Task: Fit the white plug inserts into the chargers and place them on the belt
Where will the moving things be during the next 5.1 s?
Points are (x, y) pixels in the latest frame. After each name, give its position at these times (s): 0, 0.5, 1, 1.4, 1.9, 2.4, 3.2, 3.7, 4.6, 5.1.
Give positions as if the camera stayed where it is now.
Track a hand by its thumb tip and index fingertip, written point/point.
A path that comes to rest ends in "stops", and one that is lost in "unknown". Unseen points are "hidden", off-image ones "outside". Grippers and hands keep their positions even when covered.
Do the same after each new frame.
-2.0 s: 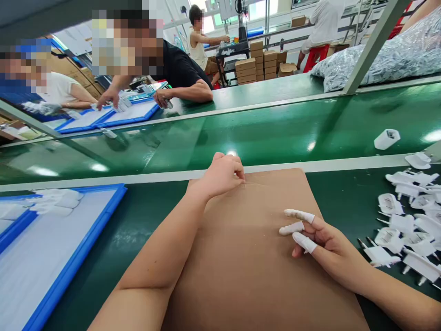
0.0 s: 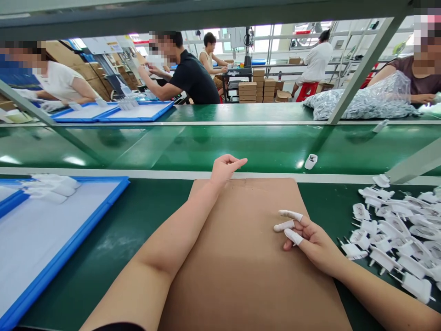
white charger body: (311, 162) (311, 162) (311, 162) (311, 162) (265, 161) (281, 214) (291, 218) (283, 219) (286, 223) (283, 175)
white plug insert: hidden hidden hidden (376, 216) hidden (376, 253) (281, 217) (270, 223) (296, 231) (299, 174)

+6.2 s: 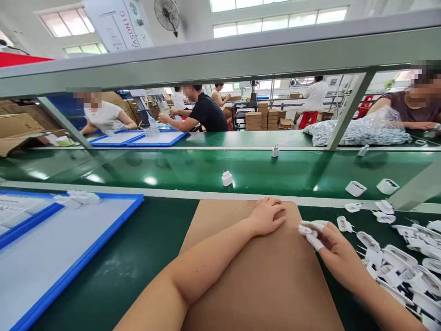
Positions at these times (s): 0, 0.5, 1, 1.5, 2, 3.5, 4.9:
white charger body: (356, 188) (356, 188) (356, 188) (328, 192) (290, 216) (284, 241) (172, 177)
white charger body: (387, 187) (387, 187) (387, 187) (387, 187) (387, 187) (387, 187) (291, 211)
white plug insert: (305, 230) (290, 241) (267, 242) (255, 252) (290, 227) (283, 232) (170, 171)
left hand: (286, 219)/(287, 210) (286, 219)/(288, 210) (291, 198)/(289, 193) (316, 195)/(323, 186) (289, 222)/(288, 215) (296, 252)/(288, 245) (288, 212)/(287, 208)
right hand: (308, 234)/(301, 225) (291, 246)/(289, 238) (284, 252)/(286, 246) (286, 271)/(284, 260) (316, 230)/(308, 227) (294, 241)/(290, 226) (312, 240)/(308, 229)

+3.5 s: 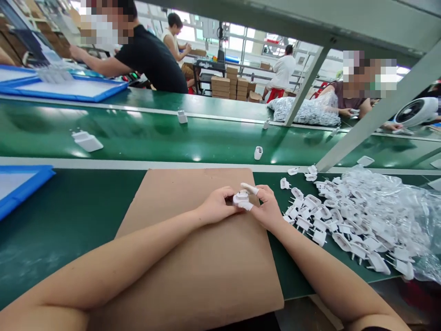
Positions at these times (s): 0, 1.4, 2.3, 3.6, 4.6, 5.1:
white charger body: (237, 199) (29, 135) stops
white charger body: (258, 153) (242, 171) (228, 200) (234, 173) (149, 141) (149, 141)
white plug insert: (243, 196) (19, 127) stops
white plug insert: hidden (270, 187) (217, 194) (235, 168) (145, 134) (145, 134)
left hand: (245, 205)/(240, 202) (243, 176)/(243, 172) (248, 211)/(246, 206) (237, 181)/(237, 173) (240, 178)/(238, 167) (240, 178)/(237, 167)
right hand: (245, 198)/(243, 186) (257, 193)/(257, 186) (250, 200)/(241, 196) (269, 182)/(273, 170) unknown

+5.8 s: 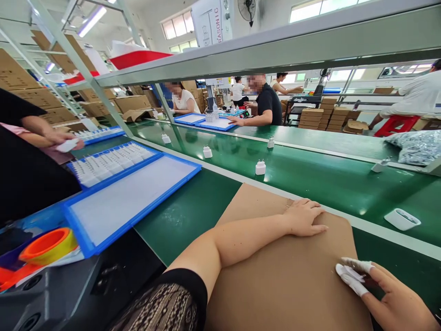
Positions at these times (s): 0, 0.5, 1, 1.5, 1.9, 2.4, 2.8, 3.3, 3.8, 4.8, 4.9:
white charger body: (402, 219) (402, 219) (389, 216) (391, 256) (344, 257) (316, 250) (315, 251) (351, 273) (353, 243) (266, 176) (266, 176)
white plug insert: (347, 271) (358, 277) (369, 289) (425, 290) (366, 267) (322, 249) (324, 253) (352, 271) (349, 232) (267, 172) (267, 172)
left hand: (330, 230)/(326, 213) (327, 230)/(326, 215) (356, 214)/(361, 198) (334, 244)/(334, 233) (338, 279)/(335, 266) (337, 276)/(334, 267) (336, 275)/(332, 267) (340, 279)/(333, 271) (324, 230)/(322, 219) (300, 189)/(303, 178) (297, 188)/(300, 178)
right hand: (354, 282)/(346, 270) (347, 273)/(340, 275) (361, 292)/(354, 296) (387, 268)/(368, 252) (358, 261)/(361, 249) (346, 266)/(336, 251) (345, 262)/(335, 258) (349, 269)/(335, 265) (408, 259)/(432, 241) outside outside

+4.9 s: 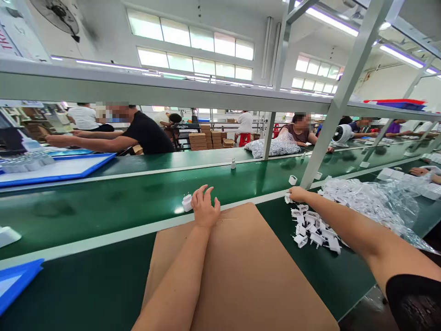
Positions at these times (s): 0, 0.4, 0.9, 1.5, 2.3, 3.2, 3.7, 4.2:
white charger body: (293, 180) (293, 180) (293, 180) (293, 180) (280, 182) (264, 224) (249, 233) (248, 234)
white plug insert: (288, 197) (278, 206) (259, 227) (275, 225) (298, 202) (273, 216) (251, 230) (252, 231)
left hand: (214, 198)/(212, 188) (213, 199)/(215, 193) (215, 201)/(217, 199) (218, 205)/(219, 203) (262, 190)/(253, 185) (259, 239)/(259, 231) (261, 239)/(258, 237) (262, 241)/(256, 238)
right hand: (283, 197)/(285, 194) (279, 207)/(269, 204) (258, 250)/(247, 232) (264, 237)/(261, 237) (277, 213)/(271, 213) (269, 223)/(266, 216) (259, 230)/(256, 231) (265, 228)/(267, 233)

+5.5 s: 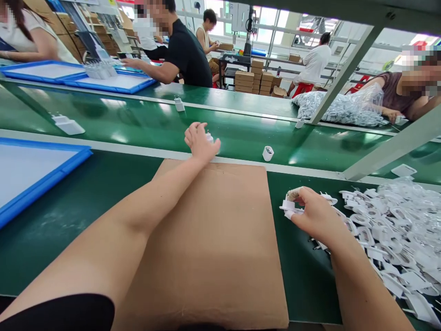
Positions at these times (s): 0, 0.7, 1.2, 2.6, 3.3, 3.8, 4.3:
white charger body: (209, 140) (125, 132) stops
white charger body: (268, 154) (256, 161) (249, 208) (241, 206) (219, 141) (209, 139) (195, 137)
white plug insert: (209, 136) (120, 127) stops
white plug insert: (289, 207) (286, 198) (265, 202) (249, 206) (221, 137) (209, 134) (195, 132)
left hand: (218, 142)/(208, 124) (259, 167)/(255, 159) (260, 224)/(259, 202) (258, 216)/(251, 211) (223, 147)/(220, 143) (206, 131)/(208, 130) (214, 134)/(217, 138)
right hand: (293, 211)/(289, 203) (287, 185)/(274, 189) (268, 201)/(272, 194) (258, 202)/(251, 195) (259, 211)/(254, 199) (256, 209)/(252, 202) (256, 209)/(251, 204)

